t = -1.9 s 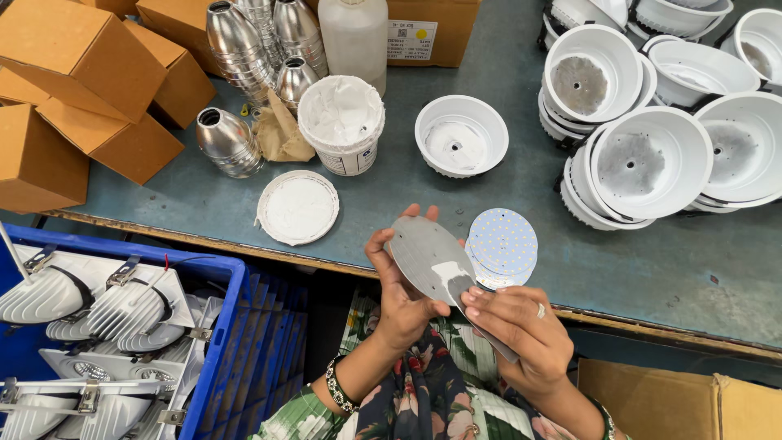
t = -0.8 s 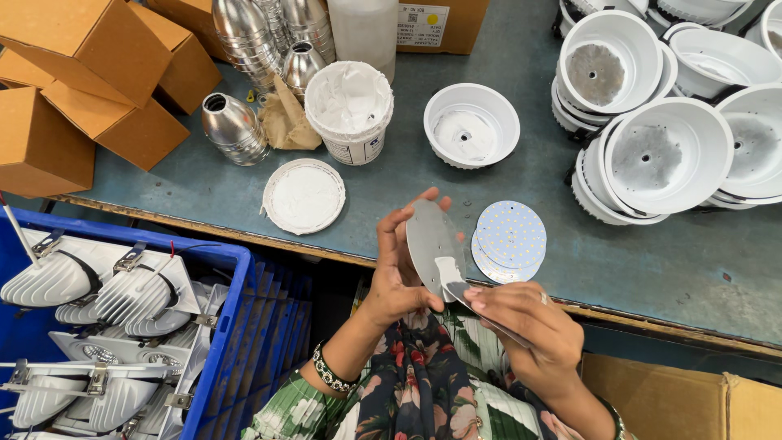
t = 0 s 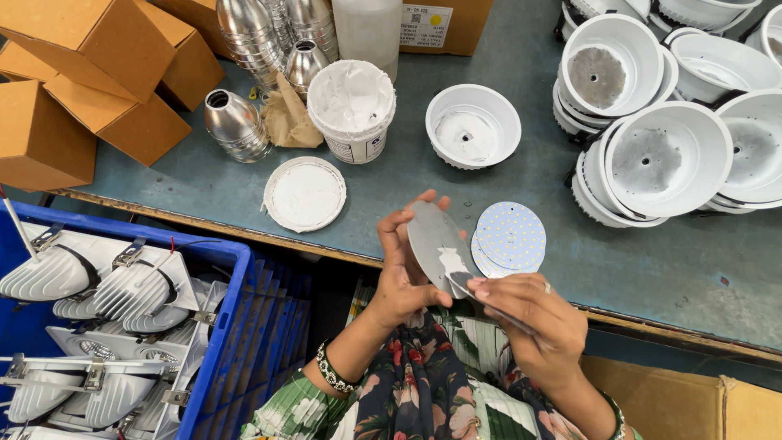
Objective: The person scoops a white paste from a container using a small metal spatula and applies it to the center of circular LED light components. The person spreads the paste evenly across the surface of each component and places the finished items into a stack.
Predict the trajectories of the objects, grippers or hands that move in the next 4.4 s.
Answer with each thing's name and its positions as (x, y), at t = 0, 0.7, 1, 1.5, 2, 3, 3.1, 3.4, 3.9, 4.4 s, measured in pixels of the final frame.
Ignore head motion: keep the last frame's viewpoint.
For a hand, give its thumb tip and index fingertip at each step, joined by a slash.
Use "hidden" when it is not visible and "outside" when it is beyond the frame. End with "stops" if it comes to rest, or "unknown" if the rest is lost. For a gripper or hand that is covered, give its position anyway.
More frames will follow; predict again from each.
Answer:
round LED circuit disc: (440, 249) (417, 256) (418, 261) (411, 255) (322, 238) (356, 204) (356, 209) (364, 225) (359, 240) (366, 257)
small metal spatula: (489, 302) (500, 261) (459, 294) (465, 304) (441, 142) (414, 122) (406, 169) (406, 249) (443, 272) (438, 295)
left hand: (447, 306)/(411, 209) (362, 247)/(426, 195) (360, 250)/(423, 201) (356, 247)/(405, 203) (266, 245)/(307, 196) (300, 202)/(339, 170) (296, 210)/(336, 170) (299, 215)/(355, 174) (295, 234)/(350, 175) (318, 278)/(356, 185)
right hand: (485, 305)/(484, 289) (505, 274)/(500, 257) (460, 308)/(450, 293) (470, 314)/(460, 300) (452, 144)/(444, 131) (413, 125)/(405, 117) (420, 174)/(412, 158) (416, 256)/(403, 248) (446, 272)/(438, 260) (439, 288)/(431, 280)

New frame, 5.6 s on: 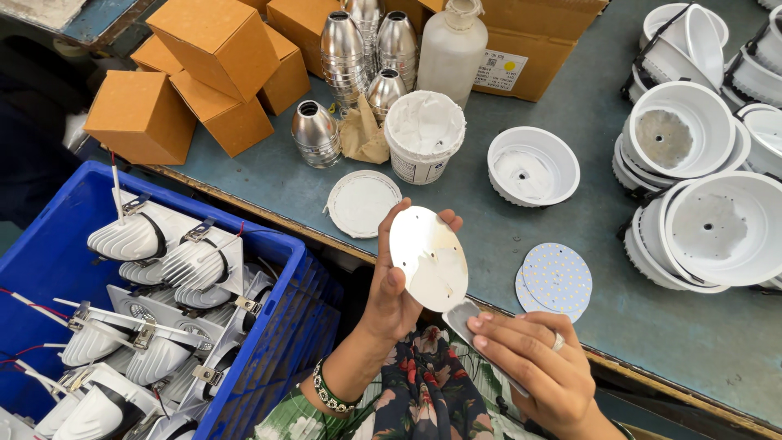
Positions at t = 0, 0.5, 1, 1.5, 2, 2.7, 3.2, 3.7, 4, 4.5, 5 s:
round LED circuit disc: (429, 258) (457, 284) (462, 291) (458, 294) (369, 261) (341, 267) (344, 266) (348, 264) (352, 264) (396, 241) (417, 254)
small metal spatula: (481, 341) (516, 285) (482, 289) (505, 273) (461, 125) (425, 134) (443, 123) (426, 137) (454, 133) (476, 134) (441, 241)
left hand: (393, 272)/(409, 198) (455, 353)/(449, 216) (467, 360)/(455, 227) (454, 368)/(453, 227) (333, 280)/(368, 218) (311, 276)/(341, 235) (315, 278)/(345, 236) (318, 274)/(346, 234) (323, 273)/(350, 233) (356, 236)/(389, 200) (383, 277)/(407, 197)
right hand: (486, 346)/(481, 333) (521, 292)/(519, 273) (478, 302)/(475, 277) (513, 281)/(510, 264) (457, 125)/(451, 116) (434, 140)/(431, 144) (448, 125)/(438, 119) (436, 138)/(424, 128) (460, 132)/(451, 124) (486, 123)/(475, 123) (458, 256)/(442, 240)

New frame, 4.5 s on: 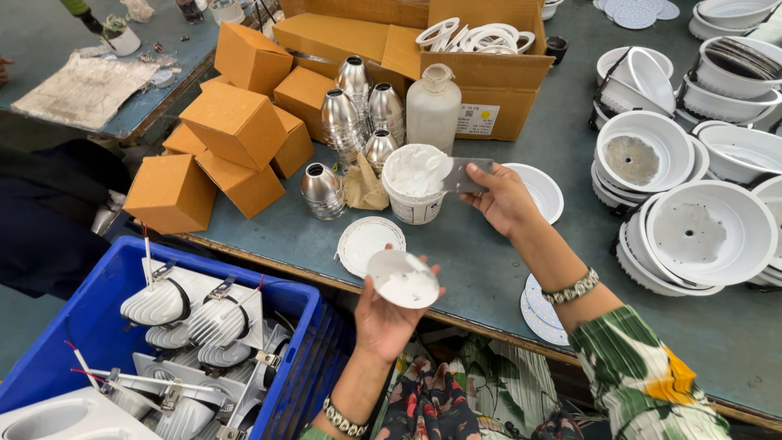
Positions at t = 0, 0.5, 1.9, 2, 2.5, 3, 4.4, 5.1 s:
round LED circuit disc: (403, 279) (423, 285) (436, 305) (431, 303) (443, 309) (440, 307) (439, 300) (425, 297)
small metal spatula: (464, 175) (443, 271) (464, 304) (462, 323) (476, 285) (476, 284) (452, 296) (446, 315)
left hand: (366, 277)/(393, 242) (394, 309)/(409, 236) (421, 356)/(424, 250) (419, 354)/(419, 248) (430, 366)/(437, 253) (429, 359)/(434, 254) (439, 354)/(426, 250) (422, 347)/(412, 247)
right hand: (472, 165)/(463, 165) (461, 283)/(443, 270) (476, 318)/(465, 302) (470, 332)/(464, 313) (484, 295)/(476, 277) (484, 292)/(478, 275) (461, 312)/(456, 292) (464, 322)/(452, 305)

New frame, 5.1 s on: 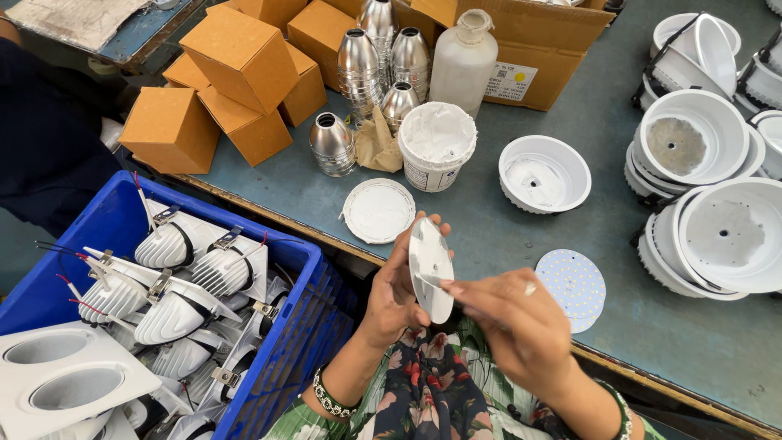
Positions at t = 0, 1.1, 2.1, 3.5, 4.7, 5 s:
round LED circuit disc: (431, 270) (426, 265) (420, 263) (417, 257) (447, 288) (447, 287)
small metal spatula: (452, 293) (448, 293) (469, 276) (458, 320) (457, 281) (472, 277)
left hand: (423, 323)/(422, 216) (414, 310)/(411, 207) (405, 310)/(406, 205) (423, 311)/(384, 217) (392, 270)/(456, 223) (398, 270)/(452, 221)
right hand: (470, 302)/(461, 284) (462, 295)/(450, 280) (482, 284)/(470, 272) (475, 331)/(458, 311) (487, 295)/(455, 282) (500, 287)/(472, 276)

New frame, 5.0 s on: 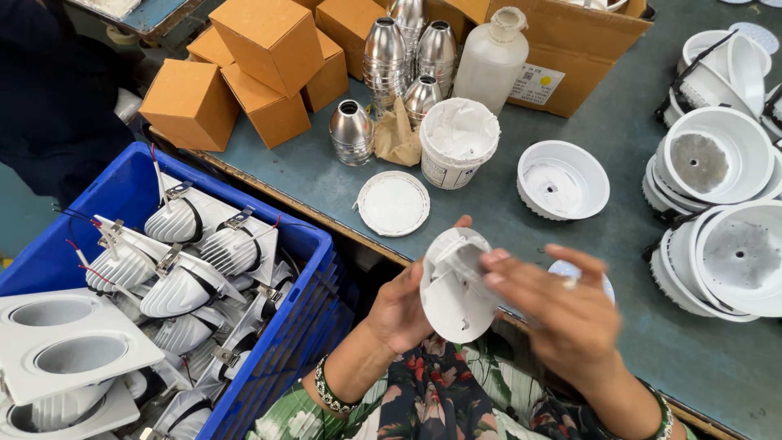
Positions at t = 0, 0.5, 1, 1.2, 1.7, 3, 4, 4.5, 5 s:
round LED circuit disc: (459, 285) (466, 285) (457, 277) (445, 264) (437, 267) (576, 286) (546, 232) (581, 174) (569, 187)
small metal spatula: (487, 276) (505, 287) (468, 288) (454, 301) (549, 286) (566, 285) (638, 315) (610, 316) (605, 316)
left hand: (413, 263)/(468, 219) (432, 289)/(467, 218) (422, 281)/(454, 211) (406, 273)/(440, 203) (391, 270)/(438, 202) (497, 323)/(524, 232) (472, 219)/(512, 190) (560, 208)/(571, 151) (552, 202)/(539, 194)
right hand: (514, 289)/(488, 276) (507, 289)/(498, 271) (485, 305)/(467, 283) (488, 326)/(454, 302) (584, 309)/(580, 299) (575, 300)/(577, 280) (663, 323)/(656, 314) (633, 322)/(625, 310) (628, 322)/(622, 312)

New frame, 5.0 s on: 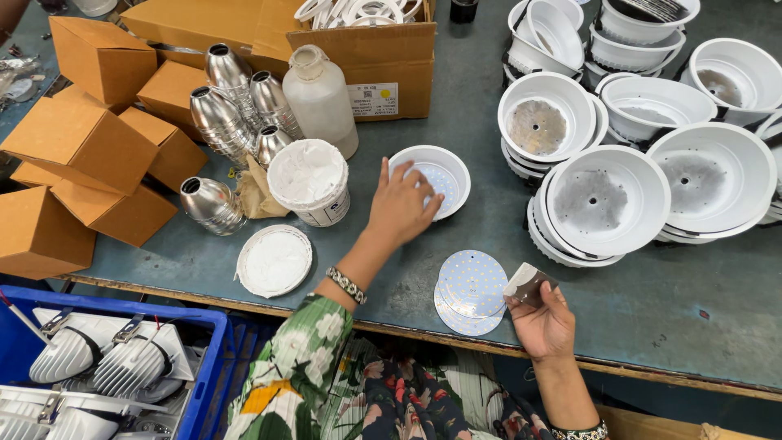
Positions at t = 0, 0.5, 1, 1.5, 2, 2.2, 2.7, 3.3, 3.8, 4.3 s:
round LED circuit disc: (436, 189) (436, 189) (436, 189) (436, 189) (436, 189) (436, 189) (430, 169) (445, 151) stops
small metal spatula: (528, 286) (526, 283) (524, 277) (512, 276) (528, 286) (579, 295) (579, 294) (577, 295) (581, 284) (582, 288)
white round light housing: (430, 181) (430, 181) (430, 181) (430, 181) (430, 181) (430, 181) (430, 162) (447, 143) stops
white round light housing: (607, 200) (607, 200) (607, 200) (607, 200) (607, 200) (607, 200) (607, 200) (607, 200) (603, 197) (465, 184)
left hand: (440, 199)/(430, 194) (386, 194)/(400, 186) (380, 235)/(402, 230) (366, 271)/(375, 272) (400, 264)/(419, 256) (393, 254)/(382, 236) (415, 188)/(400, 179) (571, 202)/(553, 162) (564, 162)/(561, 153) (421, 196)/(431, 197)
right hand: (548, 285)/(541, 277) (547, 282)/(537, 274) (544, 276)/(537, 267) (533, 277)/(526, 270) (549, 289)/(541, 280) (604, 302)/(597, 291) (602, 299)/(597, 290) (600, 299)/(595, 289) (605, 290)/(599, 281) (606, 290)/(599, 280)

